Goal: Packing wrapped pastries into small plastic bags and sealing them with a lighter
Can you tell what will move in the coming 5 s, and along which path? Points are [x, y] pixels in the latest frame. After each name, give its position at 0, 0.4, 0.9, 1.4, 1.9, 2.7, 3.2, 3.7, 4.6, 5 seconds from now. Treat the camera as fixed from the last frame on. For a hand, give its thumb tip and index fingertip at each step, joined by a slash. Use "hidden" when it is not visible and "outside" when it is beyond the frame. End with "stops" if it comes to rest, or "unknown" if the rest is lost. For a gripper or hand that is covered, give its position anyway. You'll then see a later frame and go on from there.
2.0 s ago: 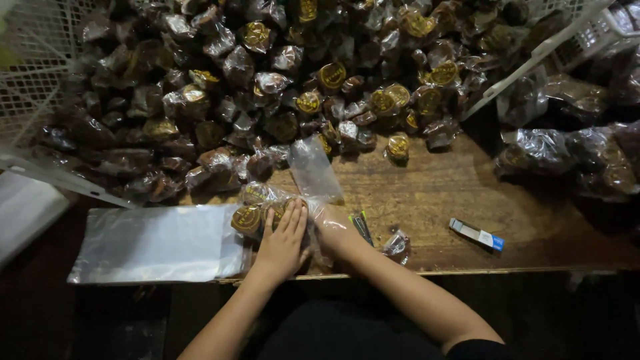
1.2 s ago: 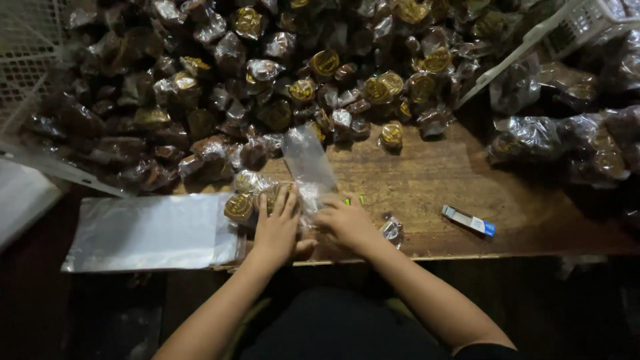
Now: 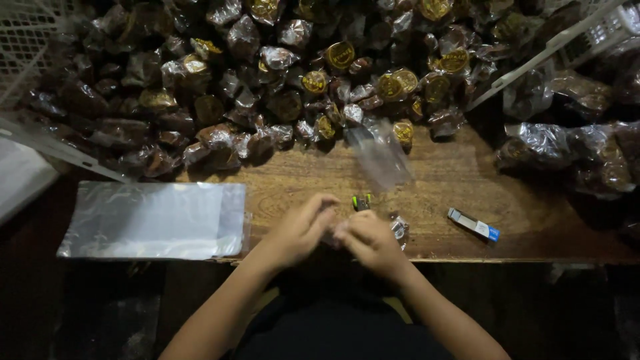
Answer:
clear plastic bag of pastries: [332, 232] [336, 229] [322, 235] [328, 227] [336, 219] [342, 218] [337, 218] [329, 201] hidden hidden
green and black stapler: [362, 203] [362, 203] [362, 203] [363, 210] [389, 186] [375, 220] [371, 207] [381, 172] [373, 193] [373, 193]
clear plastic bag: [378, 153] [378, 153] [378, 153] [378, 153] [378, 153] [378, 153] [378, 153] [378, 153] [544, 181] [464, 173]
left hand: [333, 219]/[338, 200] [332, 240]/[344, 220] [315, 230]/[325, 219] [315, 245]/[321, 214] [331, 225]/[331, 222] [342, 222]/[333, 218] [340, 225]/[336, 213] [328, 223]/[308, 201] [335, 238]/[339, 225] [350, 232]/[353, 224]
right hand: [337, 237]/[334, 237] [343, 225]/[352, 206] [339, 229]/[336, 227] [358, 220]/[368, 198] [404, 176]/[397, 175] [360, 209]/[363, 215] [355, 194]/[356, 201] [368, 170]/[376, 160] [544, 188]/[550, 188] [505, 192]/[484, 172]

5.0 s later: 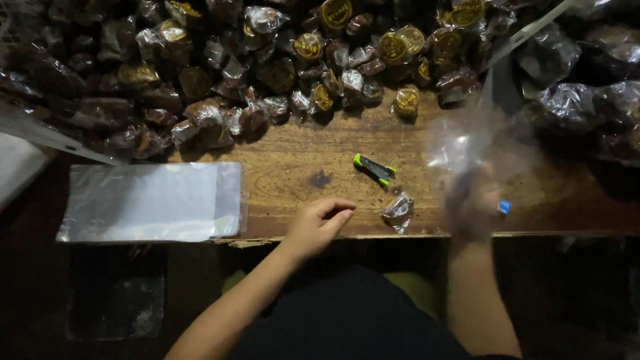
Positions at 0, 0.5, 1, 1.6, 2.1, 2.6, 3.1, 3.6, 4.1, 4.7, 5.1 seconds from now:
clear plastic bag: [475, 150] [409, 169] [339, 182] [352, 226] [341, 219] [290, 226] [84, 216] [197, 232] [275, 206] [290, 196] [294, 193]
wrapped pastry with gold label: hidden hidden hidden hidden [351, 144] [325, 151] [307, 183] [332, 217] [325, 212] hidden hidden
wrapped pastry with gold label: hidden hidden hidden hidden hidden hidden [352, 159] [352, 159] [352, 159] [370, 156] [327, 194]
left hand: [350, 213]/[353, 205] [389, 227]/[354, 195] [298, 197]/[301, 191] [289, 215]/[298, 199] [276, 216]/[283, 210] [212, 235]/[210, 230] [28, 252]/[41, 247] [262, 193]/[264, 169] [313, 219]/[322, 183] [315, 217]/[311, 201] [322, 209]/[315, 184]
right hand: [521, 169]/[498, 147] [417, 184]/[405, 201] [370, 181]/[370, 170] [292, 74]/[304, 35] [359, 152]/[354, 122] [335, 151]/[337, 136] [301, 192]/[298, 160] [331, 207]/[313, 194] [319, 199]/[315, 193] [372, 161]/[386, 137] [340, 205]/[335, 176]

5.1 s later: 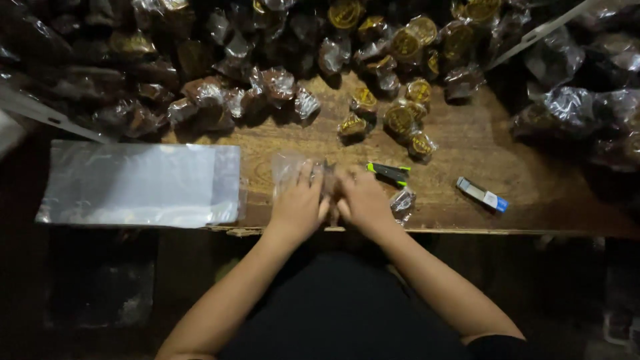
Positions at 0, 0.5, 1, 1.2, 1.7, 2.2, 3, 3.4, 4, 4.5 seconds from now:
clear plastic bag: [298, 183] [295, 184] [290, 189] [290, 188] [291, 185] [288, 187] [302, 176] [324, 190] stops
wrapped pastry with gold label: [352, 127] [352, 127] [352, 127] [349, 131] [344, 175] hidden hidden hidden hidden hidden
wrapped pastry with gold label: [363, 100] [363, 100] [363, 100] [359, 109] [353, 163] hidden hidden hidden hidden hidden
left hand: [326, 201]/[320, 175] [320, 211]/[322, 164] [324, 190]/[327, 165] [335, 185]/[339, 168] [327, 174]/[327, 164] [312, 196]/[323, 179] [343, 221]/[354, 203] unknown
right hand: [343, 197]/[340, 168] [326, 190]/[325, 170] [333, 166]/[333, 158] [350, 135]/[359, 93] [339, 182]/[353, 159] [323, 194]/[320, 181] [315, 178]/[318, 164] [317, 181]/[327, 154] [321, 185]/[332, 159] [316, 192]/[327, 165]

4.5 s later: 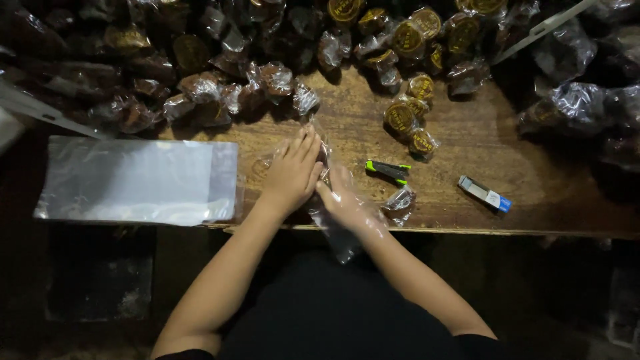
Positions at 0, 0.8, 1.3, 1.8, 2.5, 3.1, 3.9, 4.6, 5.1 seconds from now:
clear plastic bag: [322, 185] [317, 186] [319, 178] [305, 154] [290, 142] [286, 149] [298, 154] [299, 160] [303, 158]
wrapped pastry with gold label: [400, 116] [400, 116] [400, 116] [394, 121] [414, 140] [309, 174] hidden hidden hidden
wrapped pastry with gold label: [416, 106] [416, 106] [416, 106] [416, 106] [416, 106] [416, 106] [416, 106] [400, 104] [396, 136]
wrapped pastry with gold label: [420, 87] [420, 87] [420, 87] [420, 87] [420, 87] [420, 87] [420, 87] [416, 88] [432, 110]
left hand: [321, 163]/[320, 136] [323, 169]/[325, 141] [328, 173]/[330, 157] [306, 170]/[305, 143] [337, 182]/[342, 177] [336, 195]/[348, 175] [309, 156]/[305, 132] [317, 161]/[307, 133] [317, 161]/[308, 134]
right hand: [314, 187]/[326, 159] [312, 198]/[320, 183] [322, 187]/[327, 169] [388, 136]/[397, 118] [407, 151]/[416, 120] [319, 187]/[319, 170] [309, 181]/[322, 162] [396, 117]/[419, 70] [418, 118]/[429, 96]

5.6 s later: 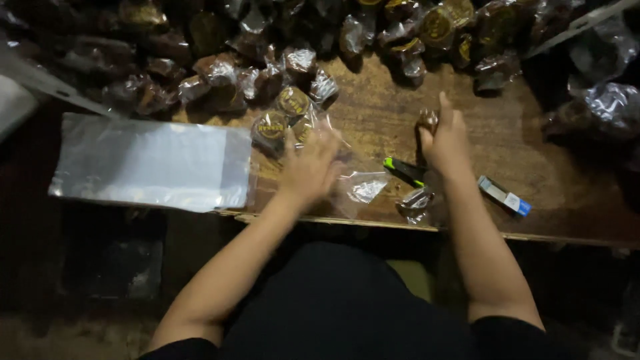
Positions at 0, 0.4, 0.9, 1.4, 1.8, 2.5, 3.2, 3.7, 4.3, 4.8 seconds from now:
clear plastic bag: [315, 150] [306, 140] [308, 140] [321, 136] [312, 140] [315, 137] [341, 191] [375, 189] [366, 206] [370, 208]
wrapped pastry with gold label: [428, 122] [381, 202] hidden hidden hidden hidden hidden hidden hidden hidden
left hand: [348, 171]/[344, 140] [341, 180]/[351, 152] [355, 183]/[360, 141] [335, 184]/[354, 132] [328, 179]/[336, 123] [339, 178]/[342, 138] [316, 169]/[323, 149] [373, 195]/[361, 177] [373, 221]/[361, 217] [342, 201]/[367, 197]
right hand: [418, 137]/[433, 106] [380, 186]/[360, 175] [347, 158]/[350, 137] [356, 133]/[357, 131] [334, 165]/[333, 145] [355, 158]/[343, 134] [390, 207]/[396, 184] [386, 185]/[383, 177] [372, 197]/[375, 185] [393, 176]/[402, 161]

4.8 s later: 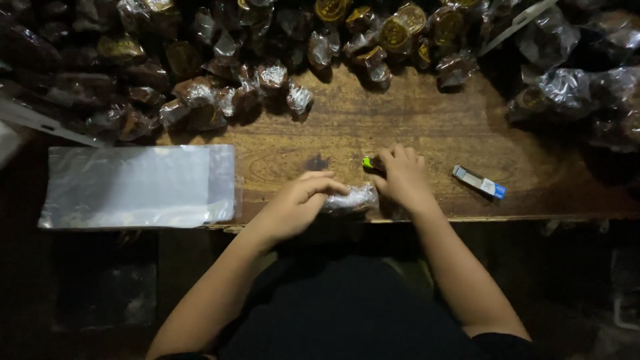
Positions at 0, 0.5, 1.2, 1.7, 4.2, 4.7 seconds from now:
green and black stapler: [376, 163] [376, 182] [353, 197] [381, 148] [402, 166] [402, 166]
clear plastic bag: [348, 200] [343, 196] [331, 197] [323, 172] hidden hidden
left hand: [321, 196]/[344, 190] [332, 204]/[341, 182] [331, 202]/[326, 155] [323, 178]/[307, 169] [228, 192]/[230, 190] [242, 140]/[229, 111]
right hand: [373, 173]/[380, 158] [360, 163]/[365, 172] [337, 191]/[333, 189] [373, 149]/[390, 131] outside [291, 10]/[292, 0]

